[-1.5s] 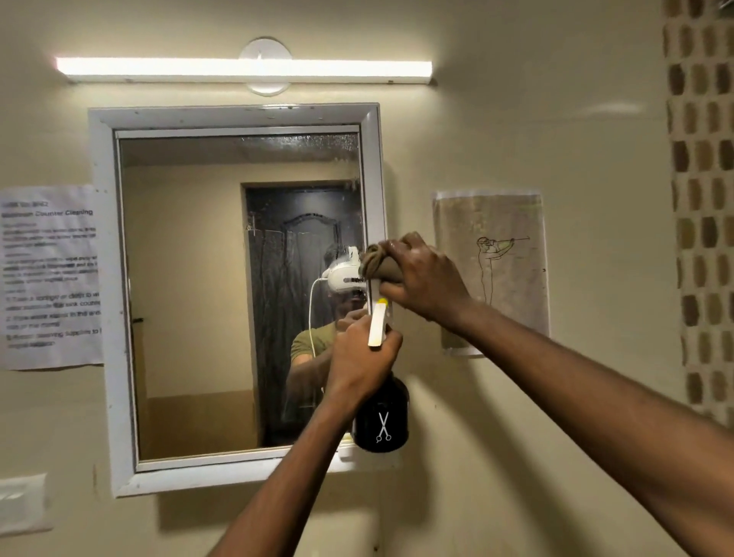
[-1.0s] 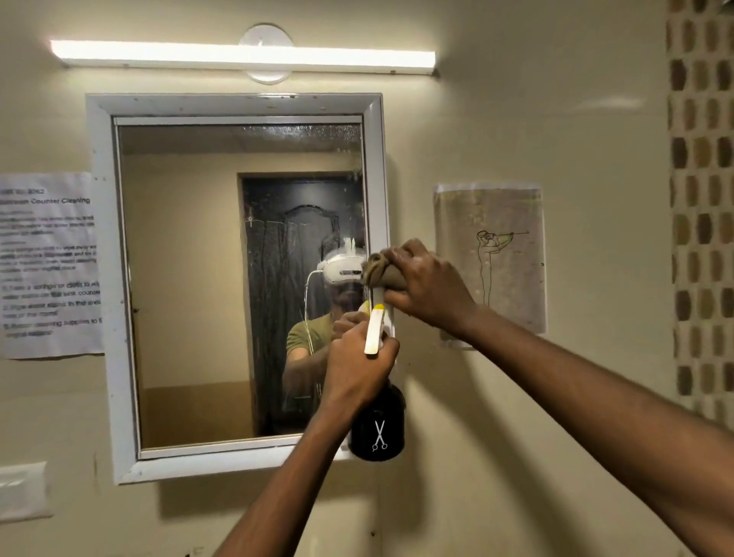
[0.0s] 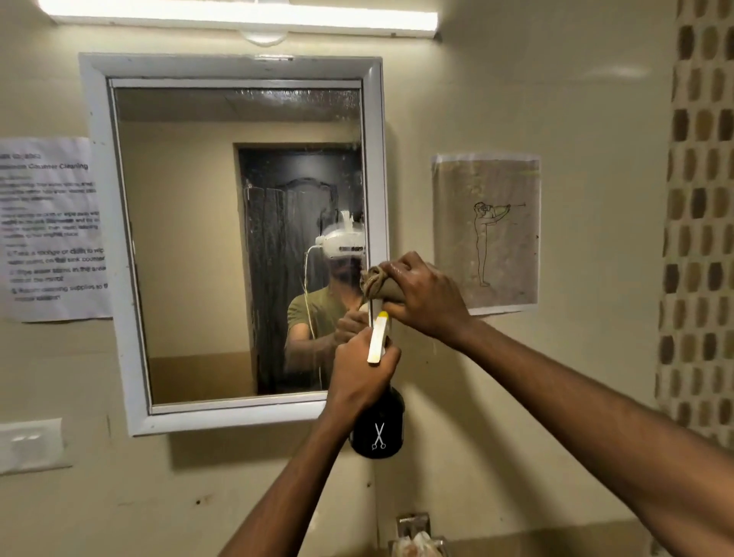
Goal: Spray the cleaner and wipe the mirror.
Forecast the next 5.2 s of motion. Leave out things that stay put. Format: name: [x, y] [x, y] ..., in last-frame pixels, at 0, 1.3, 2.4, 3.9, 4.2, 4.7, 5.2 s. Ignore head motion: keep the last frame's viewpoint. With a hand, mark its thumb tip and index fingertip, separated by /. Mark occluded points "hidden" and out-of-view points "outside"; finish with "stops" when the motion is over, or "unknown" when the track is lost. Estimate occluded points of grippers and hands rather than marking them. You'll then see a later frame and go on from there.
black spray bottle with scissors logo: [377, 411] [374, 438] [372, 483] [352, 530] [337, 527] [310, 526] [300, 535]
brown cloth with red stripe: [381, 285] [376, 273] [377, 300] [379, 420] [375, 422] [336, 427] [346, 427]
left hand: [395, 343]/[390, 351] [387, 370]/[383, 385] [387, 413]/[385, 422] [370, 460]/[368, 464] [355, 459]/[351, 466] [327, 461]/[326, 463] [323, 468]/[321, 476]
right hand: [387, 304]/[383, 271] [383, 291]/[386, 262] [386, 319]/[387, 288] [390, 411]/[383, 408] [387, 407]/[381, 407] [344, 408]/[347, 410] [360, 409]/[359, 412]

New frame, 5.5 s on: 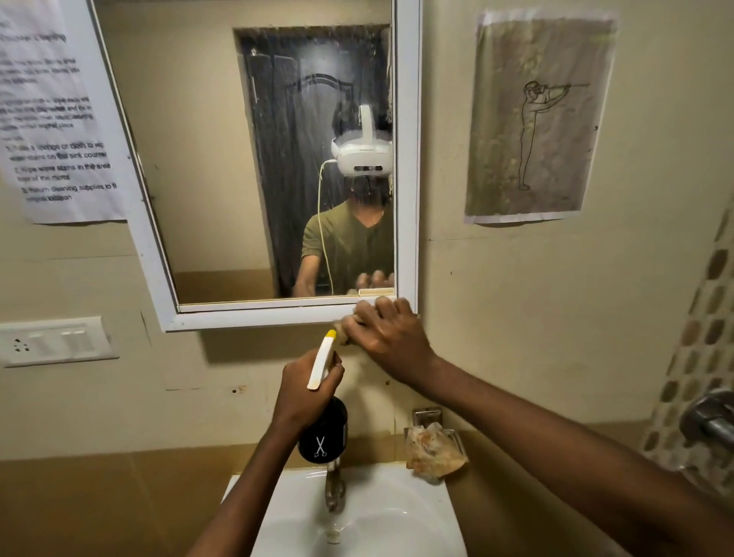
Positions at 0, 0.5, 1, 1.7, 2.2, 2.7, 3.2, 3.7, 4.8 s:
black spray bottle with scissors logo: [323, 419] [337, 396] [318, 402] [280, 412] [264, 418] [260, 421] [242, 418] [224, 422] [188, 428]
brown cloth with red stripe: [347, 330] [386, 322] [371, 327] [349, 336] [333, 339] [323, 337] [297, 340] [308, 340] [264, 346]
left hand: [339, 366]/[337, 371] [362, 342]/[360, 345] [344, 350]/[344, 355] [305, 359]/[303, 362] [287, 362]/[286, 369] [290, 368]/[289, 371] [266, 362]/[264, 365] [242, 361]/[242, 371] [206, 367]/[206, 373]
right hand: [358, 313]/[358, 316] [393, 317]/[394, 301] [377, 311]/[374, 306] [358, 319]/[352, 318] [345, 325]/[335, 323] [336, 318]/[329, 319] [306, 321]/[303, 321] [313, 326]/[311, 325] [270, 332]/[267, 331]

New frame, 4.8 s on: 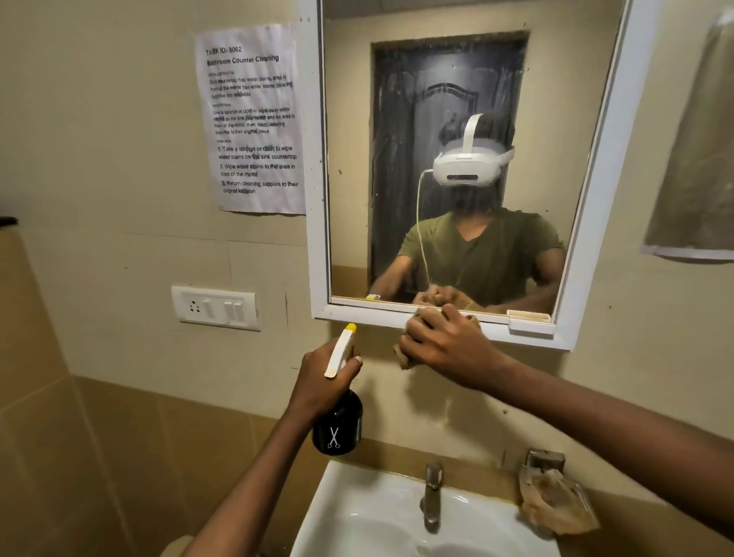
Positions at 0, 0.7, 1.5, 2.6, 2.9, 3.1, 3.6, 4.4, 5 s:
black spray bottle with scissors logo: [337, 411] [295, 413] [286, 395] [250, 330] [244, 314] [236, 294] [251, 284] [250, 265] [251, 233]
brown cloth with red stripe: [407, 349] [385, 347] [339, 339] [307, 311] [309, 250] [302, 233] [315, 243] hidden hidden
left hand: [358, 358]/[354, 364] [317, 362]/[314, 368] [309, 347]/[308, 352] [274, 277]/[282, 295] [272, 260]/[279, 278] [260, 240]/[269, 257] [275, 222]/[283, 241] [267, 202]/[277, 224] [269, 169]/[283, 189]
right hand: [416, 336]/[411, 335] [393, 338]/[386, 333] [351, 326]/[345, 321] [305, 299]/[313, 290] [309, 257]/[310, 237] [310, 244]/[312, 222] [312, 251]/[311, 220] [311, 227]/[314, 204] [308, 203]/[317, 186]

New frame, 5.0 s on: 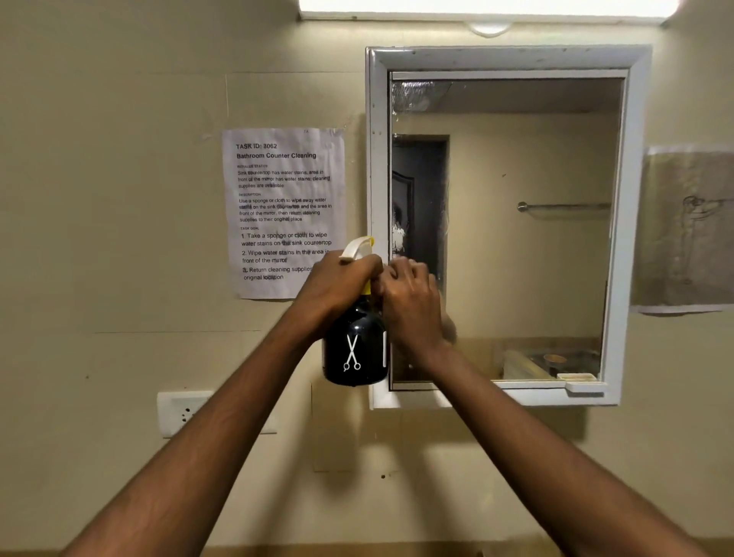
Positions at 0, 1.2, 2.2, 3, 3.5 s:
black spray bottle with scissors logo: [354, 330] [351, 282] [350, 233] [353, 183] [330, 154]
brown cloth with red stripe: hidden hidden [383, 216] [389, 182] [365, 133]
left hand: [383, 265]/[380, 282] [370, 221]/[373, 234] [373, 167]/[375, 175] [374, 111]/[375, 122] [350, 78]/[351, 103]
right hand: [377, 290]/[382, 274] [373, 300]/[375, 275] [373, 230]/[379, 218] [373, 211]/[379, 192] [363, 147]/[374, 115]

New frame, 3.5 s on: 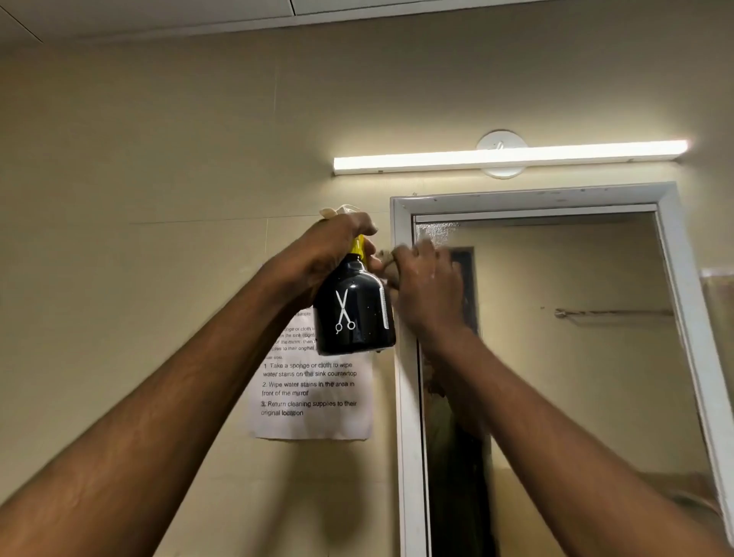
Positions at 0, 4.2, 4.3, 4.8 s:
black spray bottle with scissors logo: [354, 297] [439, 223] [426, 237] [425, 257]
brown cloth with red stripe: [391, 270] [460, 192] [460, 193] [528, 191]
left hand: [374, 231]/[375, 250] [472, 170]/[466, 188] [460, 181]/[453, 200] [448, 203]/[445, 222]
right hand: [389, 283]/[399, 254] [439, 213]/[447, 207] [457, 197]/[473, 179] [513, 194]/[546, 181]

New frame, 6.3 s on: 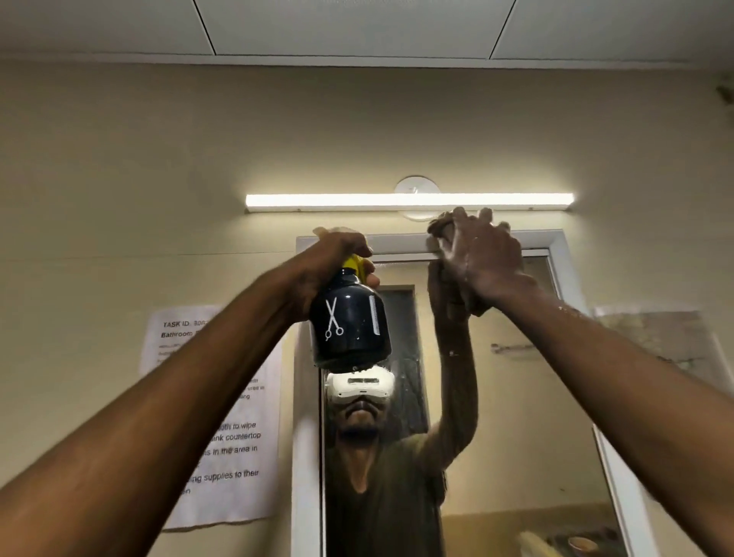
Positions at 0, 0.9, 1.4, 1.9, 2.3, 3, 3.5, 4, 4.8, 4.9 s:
black spray bottle with scissors logo: [350, 312] [377, 306] [476, 302] [435, 314] [317, 310] [274, 357] [283, 451] [427, 552] outside outside
brown cloth with red stripe: [446, 233] [513, 244] [522, 236] [507, 232] [373, 235] [317, 303] [346, 364] [505, 436] outside outside
left hand: [375, 257]/[372, 266] [404, 248]/[406, 258] [495, 247]/[498, 257] [456, 255]/[458, 264] [347, 247]/[355, 262] [307, 292]/[310, 302] [305, 358]/[310, 362] [456, 426]/[438, 436] outside outside
right hand: [436, 239]/[458, 218] [500, 231]/[526, 217] [512, 237]/[531, 219] [499, 235]/[522, 218] [367, 241]/[387, 219] [301, 325]/[305, 304] [338, 378]/[349, 360] [484, 374]/[502, 354] outside outside

